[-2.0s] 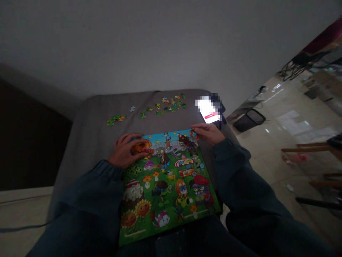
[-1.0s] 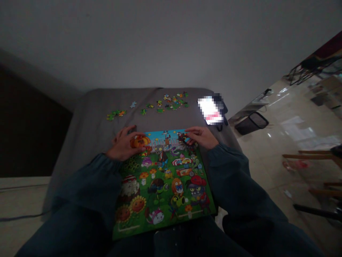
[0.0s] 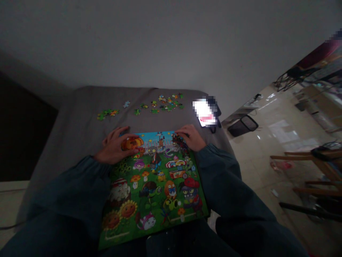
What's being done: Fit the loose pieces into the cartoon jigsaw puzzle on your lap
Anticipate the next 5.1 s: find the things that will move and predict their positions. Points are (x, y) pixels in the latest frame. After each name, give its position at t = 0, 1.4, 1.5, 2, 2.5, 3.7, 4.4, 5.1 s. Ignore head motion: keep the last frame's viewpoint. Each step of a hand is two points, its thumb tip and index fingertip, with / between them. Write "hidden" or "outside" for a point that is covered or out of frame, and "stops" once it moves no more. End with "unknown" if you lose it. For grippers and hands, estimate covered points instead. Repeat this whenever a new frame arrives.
right hand: (178, 133)/(174, 134) (180, 137)/(176, 135) (182, 136)/(175, 136) (175, 140)/(175, 134) (176, 139)/(174, 133) (177, 138)/(175, 133) (177, 139)/(178, 135) (182, 133)/(180, 130)

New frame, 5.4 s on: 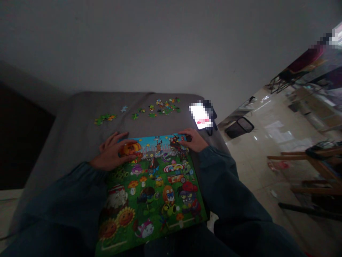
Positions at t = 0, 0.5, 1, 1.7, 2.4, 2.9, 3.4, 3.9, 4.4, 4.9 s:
right hand: (179, 140)/(177, 134) (180, 138)/(178, 133) (176, 140)/(174, 134) (179, 138)/(176, 134) (180, 139)/(174, 138) (182, 138)/(174, 139) (181, 143)/(172, 141) (178, 145)/(171, 142) (180, 143)/(174, 134) (180, 144)/(176, 133)

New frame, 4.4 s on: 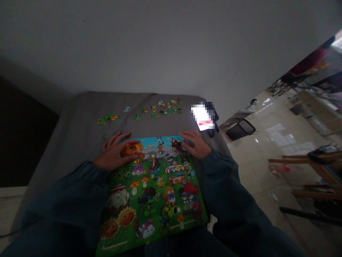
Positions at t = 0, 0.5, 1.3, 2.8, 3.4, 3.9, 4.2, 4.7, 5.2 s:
green and yellow puzzle piece: (154, 116) (154, 116) (154, 116) (192, 155) (186, 208) (174, 212) (174, 211) hidden hidden
right hand: (182, 144)/(176, 135) (182, 145)/(178, 134) (182, 145)/(180, 134) (194, 157)/(190, 151) (187, 216)/(182, 209) (178, 222)/(170, 213) (175, 233)/(168, 214) (171, 155)/(165, 147) (138, 119)/(137, 116)

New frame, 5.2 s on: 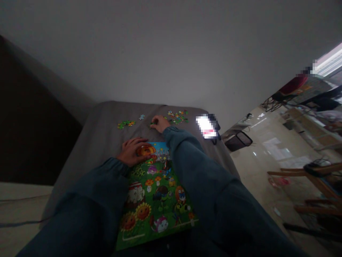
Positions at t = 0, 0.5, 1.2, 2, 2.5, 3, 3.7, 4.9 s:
green puzzle piece: (152, 125) (194, 169) (169, 184) (166, 188) (166, 189) (168, 200) hidden hidden
orange and green puzzle piece: (131, 124) (131, 124) (131, 124) (131, 124) (131, 124) (131, 124) (131, 124) (121, 127)
green patterned puzzle piece: (125, 124) (125, 124) (125, 124) (125, 124) (125, 124) (125, 124) (125, 124) (112, 125)
left hand: (151, 156)/(151, 146) (152, 155)/(151, 146) (153, 155)/(152, 146) (153, 155)/(152, 146) (153, 155)/(152, 146) (153, 156)/(153, 147) (132, 130)/(130, 125) (124, 128)/(121, 125)
right hand: (151, 126)/(150, 124) (197, 174)/(191, 171) (172, 194)/(166, 185) (170, 204)/(165, 189) (170, 208)/(166, 192) (171, 220)/(169, 202) (212, 177)/(208, 172) (210, 178)/(206, 176)

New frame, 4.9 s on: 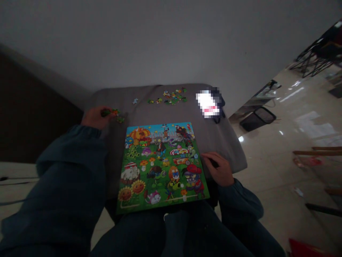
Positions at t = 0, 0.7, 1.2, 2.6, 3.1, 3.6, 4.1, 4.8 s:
orange and green puzzle piece: (114, 114) (162, 155) (151, 163) (145, 165) (149, 163) (153, 160) stops
green patterned puzzle piece: (106, 112) (133, 137) (120, 122) (119, 124) (118, 143) (152, 176) (167, 173) (165, 169)
lime green puzzle piece: (120, 120) (120, 120) (109, 119) (106, 119) hidden hidden hidden hidden
left hand: (117, 114)/(114, 111) (138, 137)/(142, 136) (128, 122)/(125, 117) (124, 125)/(119, 120) (140, 162)/(141, 148) (148, 183)/(152, 175) (155, 177)/(157, 168) (146, 170)/(149, 157)
right hand: (206, 158)/(201, 156) (163, 158)/(160, 153) (153, 169)/(152, 160) (147, 175)/(144, 164) (150, 176)/(150, 155) (197, 165)/(192, 160) (171, 173)/(173, 171) (170, 177)/(166, 170)

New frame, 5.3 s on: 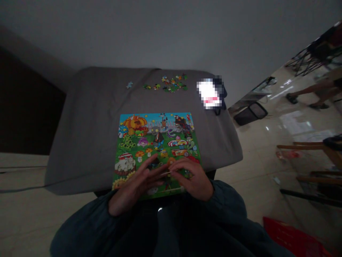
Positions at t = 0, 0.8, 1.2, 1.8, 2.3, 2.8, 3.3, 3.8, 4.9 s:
lime green puzzle piece: (167, 173) (175, 171) (157, 170) (158, 177) (156, 175) hidden hidden hidden hidden
light blue puzzle piece: (129, 85) (129, 85) (129, 85) (129, 85) (129, 85) (129, 85) (129, 85) (129, 85) (123, 96)
left hand: (148, 167)/(156, 156) (135, 158)/(138, 154) (134, 160)/(139, 155) (134, 160)/(140, 156) (133, 161)/(138, 156) (131, 160)/(137, 156) (130, 159)/(136, 157) (131, 161)/(139, 160) (130, 94)/(127, 92)
right hand: (172, 172)/(170, 172) (175, 180)/(168, 164) (158, 178)/(152, 162) (163, 198)/(157, 184) (164, 200)/(156, 184) (175, 95)/(173, 91) (166, 88)/(170, 80) (168, 95)/(166, 89) (174, 95)/(175, 94)

